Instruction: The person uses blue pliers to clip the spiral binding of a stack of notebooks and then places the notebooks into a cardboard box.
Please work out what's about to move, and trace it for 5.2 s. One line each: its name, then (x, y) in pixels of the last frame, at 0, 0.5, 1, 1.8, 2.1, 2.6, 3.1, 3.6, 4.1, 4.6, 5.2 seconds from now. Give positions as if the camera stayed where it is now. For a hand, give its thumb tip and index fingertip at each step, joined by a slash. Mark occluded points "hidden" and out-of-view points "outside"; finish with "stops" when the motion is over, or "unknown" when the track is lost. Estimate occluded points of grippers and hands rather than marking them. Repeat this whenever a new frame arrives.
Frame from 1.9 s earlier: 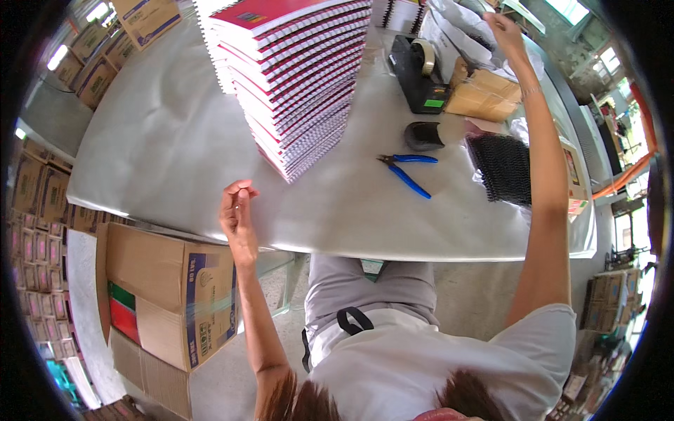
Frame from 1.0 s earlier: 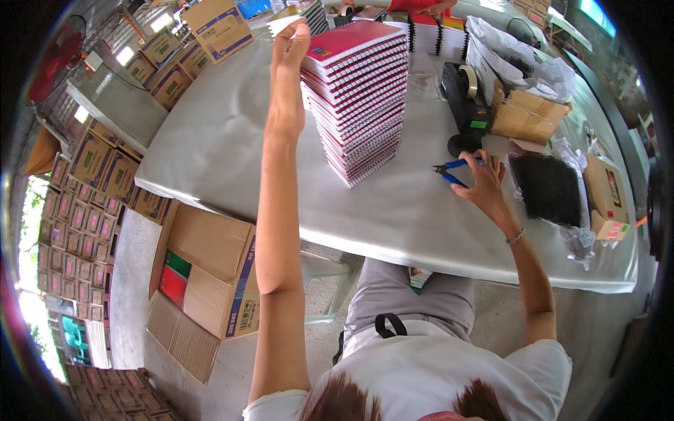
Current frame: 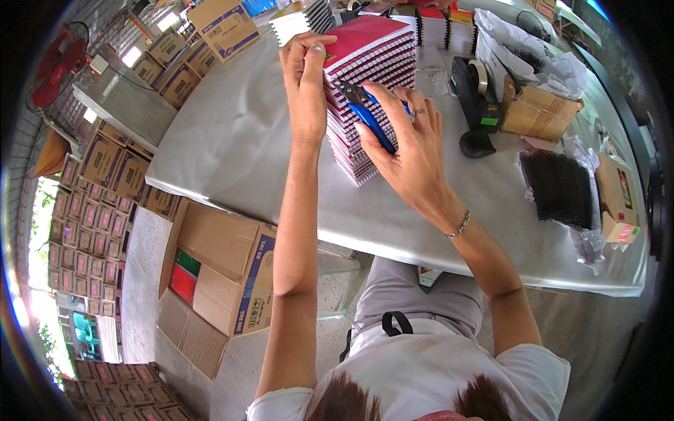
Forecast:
blue-handled pliers: (368, 107) (372, 114) (372, 120) (365, 130) (371, 126) (365, 122) (362, 141) (370, 137) (374, 142) (371, 143) (376, 150)
right hand: (359, 131)/(368, 87) (364, 135)/(376, 95) (367, 132)/(370, 112) (375, 113)/(358, 127) (367, 142)/(378, 104) (372, 128)/(371, 116) (369, 134)/(358, 134) (369, 144)/(376, 125) (367, 156)/(376, 122) (365, 154)/(374, 127) (368, 157)/(374, 135)

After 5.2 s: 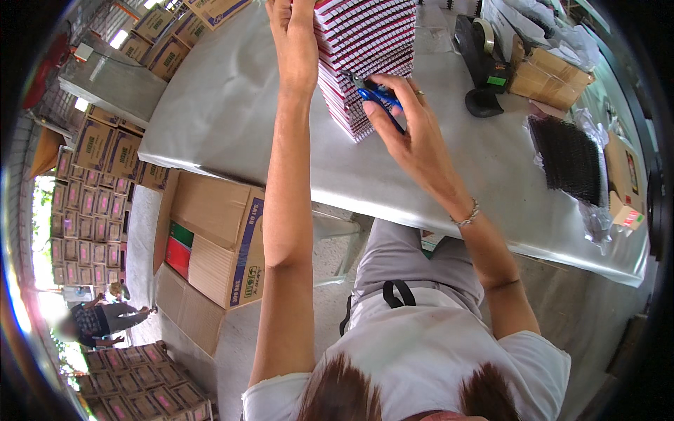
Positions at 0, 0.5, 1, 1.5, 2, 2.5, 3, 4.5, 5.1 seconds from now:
blue-handled pliers: (376, 96) (369, 108) (375, 107) (372, 109) (379, 111) (370, 127) (374, 118) hidden (371, 127)
right hand: (367, 106)/(373, 83) (370, 102)/(366, 95) (364, 113)/(372, 93) (366, 124)/(375, 90) (371, 127)/(380, 96) (381, 104)/(361, 127) (368, 129)/(380, 101) unknown

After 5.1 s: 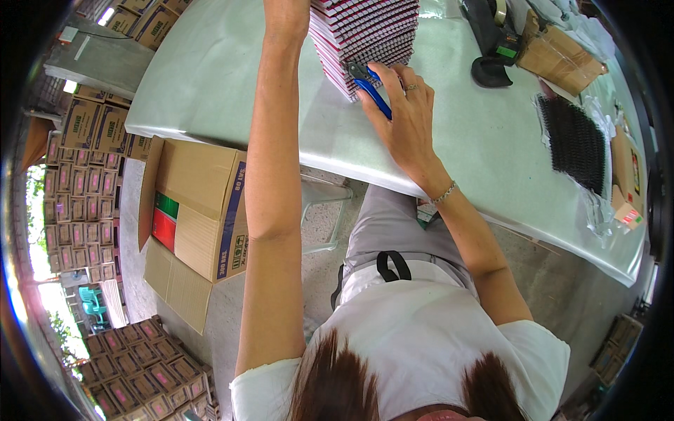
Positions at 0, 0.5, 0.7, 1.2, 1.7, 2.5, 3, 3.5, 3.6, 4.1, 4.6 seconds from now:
blue-handled pliers: (369, 85) (381, 91) (377, 88) (383, 91) (361, 109) (372, 95) (379, 97) (362, 116) (378, 113) (371, 101) (374, 102)
right hand: (363, 97)/(373, 68) (374, 102)/(385, 73) (369, 100)/(381, 70) (373, 98)/(381, 76) (364, 94)/(360, 92) (365, 107)/(379, 79) (366, 102)/(374, 86) (353, 111)/(354, 107) (369, 102)/(369, 107) (365, 109)/(378, 85) (367, 113)/(381, 92)

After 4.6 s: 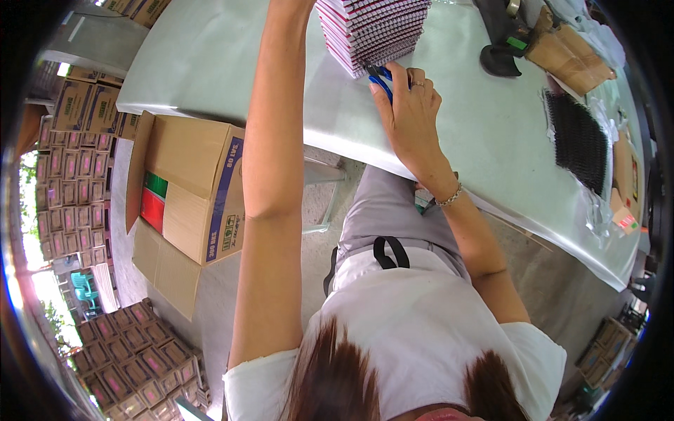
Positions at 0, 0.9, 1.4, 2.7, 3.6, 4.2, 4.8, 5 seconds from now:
right hand: (372, 89)/(388, 69) (373, 94)/(389, 73) (368, 93)/(385, 70) (368, 90)/(384, 72) (371, 92)/(386, 79) (371, 96)/(385, 82) stops

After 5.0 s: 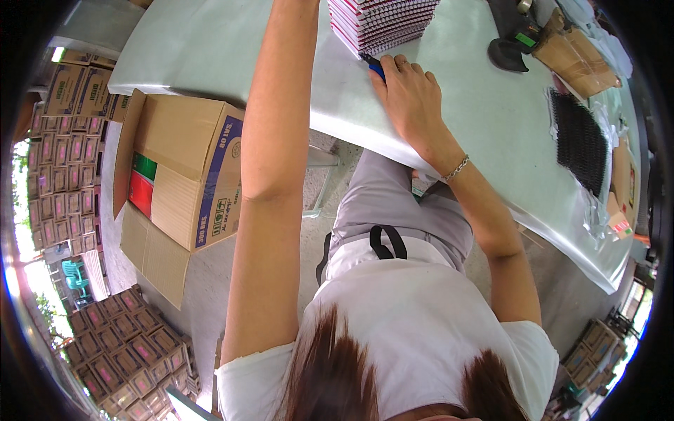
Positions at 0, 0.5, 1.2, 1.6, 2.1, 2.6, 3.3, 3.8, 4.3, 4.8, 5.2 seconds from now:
blue-handled pliers: (376, 67) (379, 70) (378, 62) (376, 68) (410, 78) (509, 90) (533, 112) stops
stack of red spiral notebooks: (381, 21) (381, 21) (381, 21) (381, 21) outside outside outside outside outside outside outside
right hand: (373, 75)/(386, 67) (377, 75)/(393, 65) (377, 69)/(391, 62) (375, 74)/(388, 64) (378, 60)/(398, 78) (484, 94)/(499, 89) (454, 75)/(462, 64) (453, 77)/(463, 63) (454, 76)/(464, 65) (457, 79)/(466, 68) (468, 84)/(473, 69)

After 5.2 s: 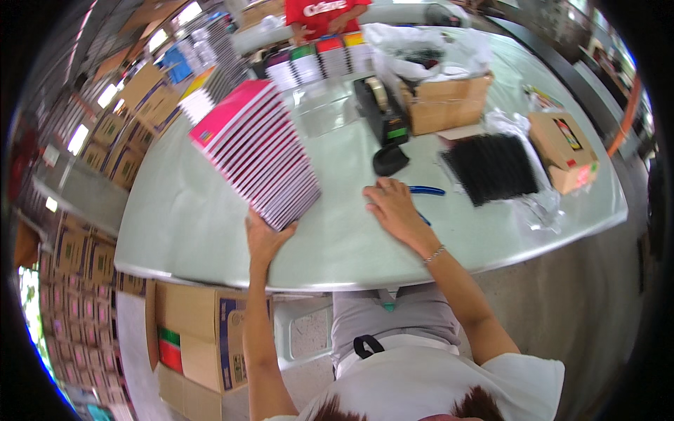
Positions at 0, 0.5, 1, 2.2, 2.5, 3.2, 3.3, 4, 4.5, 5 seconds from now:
stack of red spiral notebooks: (258, 156) (263, 149) (268, 126) (256, 103) (256, 103) (254, 106) (254, 105) (269, 145) (269, 145) hidden
left hand: (293, 226)/(254, 202) (299, 218)/(253, 196) (304, 188)/(255, 178) (296, 148)/(255, 151) (294, 149)/(253, 151) (299, 150)/(249, 151) (298, 152)/(248, 153) (282, 225)/(266, 209) (262, 248)/(242, 232) (264, 233)/(246, 219)
right hand: (370, 207)/(368, 194) (372, 206)/(370, 193) (372, 206)/(370, 193) (375, 207)/(370, 194) (374, 206)/(370, 194) (376, 206)/(371, 194) (376, 206)/(372, 193) (346, 323)/(337, 319) (385, 278)/(383, 256) (406, 243)/(408, 228)

